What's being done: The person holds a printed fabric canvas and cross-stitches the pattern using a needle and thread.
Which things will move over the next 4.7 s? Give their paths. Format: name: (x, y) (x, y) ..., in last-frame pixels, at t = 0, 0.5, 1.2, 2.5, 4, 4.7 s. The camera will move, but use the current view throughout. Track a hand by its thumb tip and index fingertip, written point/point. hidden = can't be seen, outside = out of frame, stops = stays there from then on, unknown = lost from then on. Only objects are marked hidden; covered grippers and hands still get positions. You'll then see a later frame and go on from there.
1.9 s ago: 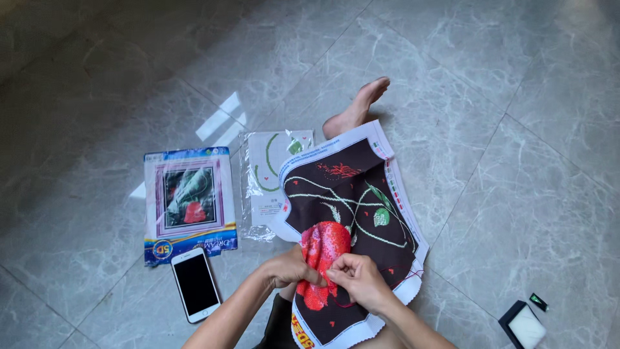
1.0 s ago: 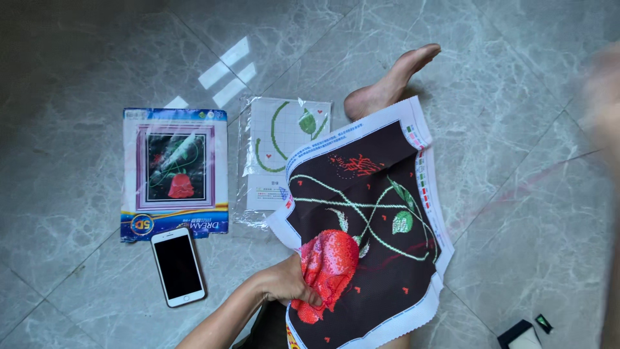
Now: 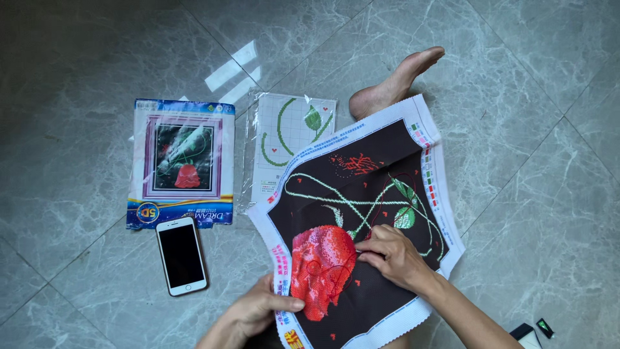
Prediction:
rose-printed cross-stitch canvas: (355, 229) (363, 239) (386, 310) (411, 263) (412, 259) (406, 262)
needle with red thread: (356, 251) (375, 248) (433, 298) (559, 227) (370, 278) (365, 288)
left hand: (305, 307)/(308, 282) (323, 300)/(311, 273) outside/(341, 338) (342, 308)/(341, 287) (358, 287)/(356, 276) (359, 308)/(350, 297)
right hand: (358, 257)/(356, 247) (376, 252)/(379, 255) (435, 302)/(439, 306) (556, 233)/(566, 220) (373, 278)/(375, 276) (369, 287)/(370, 286)

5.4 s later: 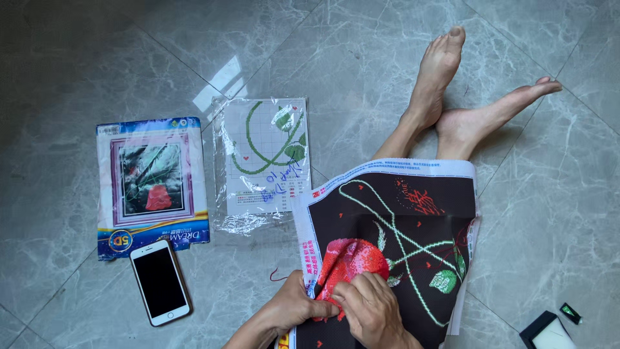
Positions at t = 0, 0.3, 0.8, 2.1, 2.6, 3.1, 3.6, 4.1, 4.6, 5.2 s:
rose-printed cross-stitch canvas: (387, 254) (387, 254) (387, 253) (386, 255) (381, 258) (384, 267) stops
needle with red thread: (332, 297) (340, 309) (323, 324) (347, 330) (393, 309) outside outside (344, 346) stops
left hand: (341, 311)/(335, 299) (337, 308)/(330, 300) (340, 313)/(334, 304) (335, 312)/(329, 305) (336, 323)/(330, 311) (344, 333)/(332, 318) (338, 336)/(324, 308) (338, 335)/(327, 311) (340, 336)/(323, 311) (343, 337)/(330, 328)
right hand: (336, 293)/(339, 292) (341, 308)/(344, 311) (323, 320)/(327, 321) (347, 329)/(348, 329) (399, 319)/(399, 306) outside outside outside/(347, 347) stops

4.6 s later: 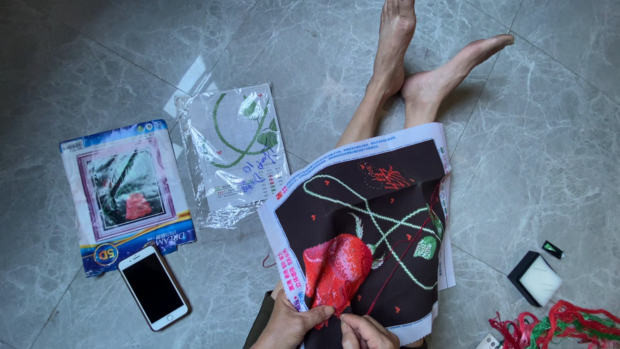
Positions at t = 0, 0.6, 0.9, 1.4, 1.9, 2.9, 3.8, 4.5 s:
rose-printed cross-stitch canvas: (364, 235) (361, 236) (361, 236) (367, 235) (370, 238) (369, 239) (351, 237) (359, 228)
needle with red thread: (340, 315) (339, 312) (338, 313) (341, 315) (343, 316) (346, 317) (320, 291) (508, 86)
left hand: (333, 308)/(315, 287) (336, 308)/(323, 301) (335, 311)/(319, 301) (335, 303)/(330, 295) (338, 306)/(331, 295) (343, 312)/(330, 294) (328, 290)/(325, 274) (314, 274)/(309, 267)
right hand: (345, 323)/(339, 318) (348, 321)/(339, 320) (345, 321)/(338, 317) (347, 322)/(342, 317) (349, 321)/(345, 316) (351, 323)/(348, 316) (325, 288)/(328, 287) (558, 31)/(509, 38)

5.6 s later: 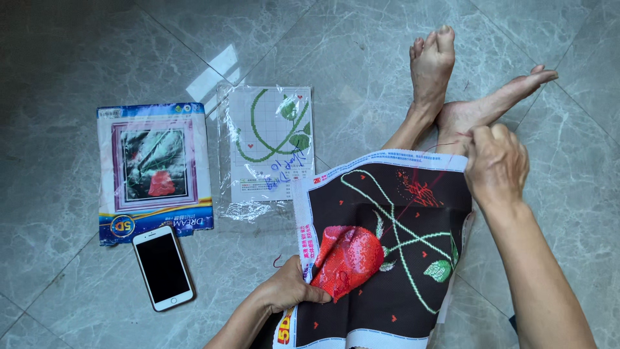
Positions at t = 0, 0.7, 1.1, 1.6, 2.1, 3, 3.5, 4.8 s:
needle with red thread: (463, 142) (351, 259) (355, 219) (363, 196) (382, 252) (341, 296) stops
right hand: (472, 141)/(475, 138) (355, 259)/(354, 262) (358, 219)/(360, 219) (365, 195)/(368, 195) (392, 263)/(381, 257) (348, 303)/(343, 297) stops

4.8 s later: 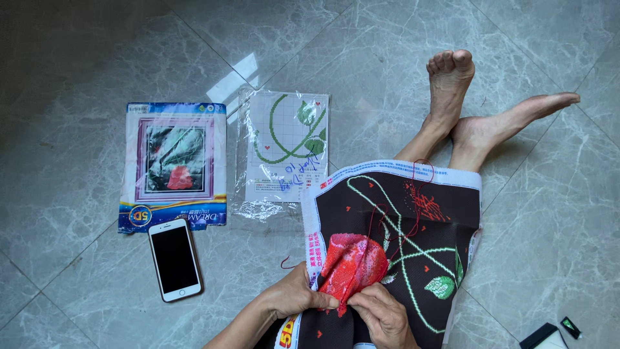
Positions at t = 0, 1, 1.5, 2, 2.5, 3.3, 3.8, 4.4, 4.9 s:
needle with red thread: (347, 302) (349, 305) (348, 305) (348, 308) (348, 305) (351, 299) (337, 227) (417, 183) (351, 256)
left hand: (342, 304)/(332, 293) (344, 307)/(337, 292) (344, 307)/(335, 293) (344, 308)/(335, 299) (345, 305)/(340, 292) (346, 308)/(344, 284) (336, 292)/(323, 281) (332, 280)/(335, 266) (332, 280)/(335, 264)
right hand: (352, 306)/(349, 301) (356, 308)/(352, 303) (354, 308)/(350, 303) (352, 310)/(350, 309) (351, 307)/(350, 306) (351, 304)/(352, 295) (349, 228)/(344, 234) (455, 175)/(447, 171) (349, 263)/(355, 254)

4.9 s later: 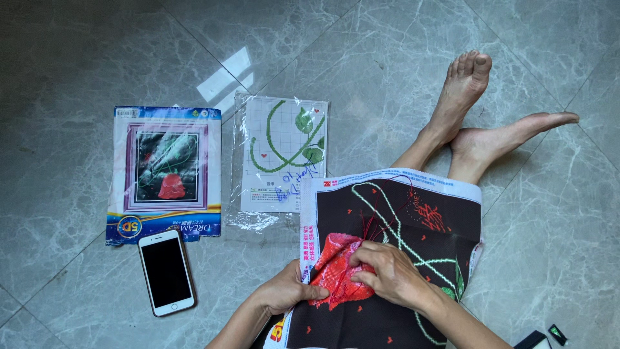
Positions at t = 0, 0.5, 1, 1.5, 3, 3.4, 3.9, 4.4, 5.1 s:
needle with red thread: (351, 269) (391, 164) (465, 175) (335, 286) (337, 309) (336, 309) (336, 309) (336, 310) (335, 318)
left hand: (331, 294)/(334, 277) (331, 303)/(328, 282) (330, 303)/(326, 283) (335, 303)/(332, 284) (334, 304)/(331, 291) (334, 305)/(332, 290) (335, 305)/(334, 289) (334, 305)/(329, 295) (334, 317)/(326, 300)
right hand: (348, 277)/(354, 268) (412, 151)/(406, 163) (462, 182)/(460, 163) (336, 288)/(340, 288) (342, 319)/(337, 310) (341, 319)/(337, 310) (342, 317)/(337, 311) (341, 319)/(337, 310) (340, 321)/(336, 317)

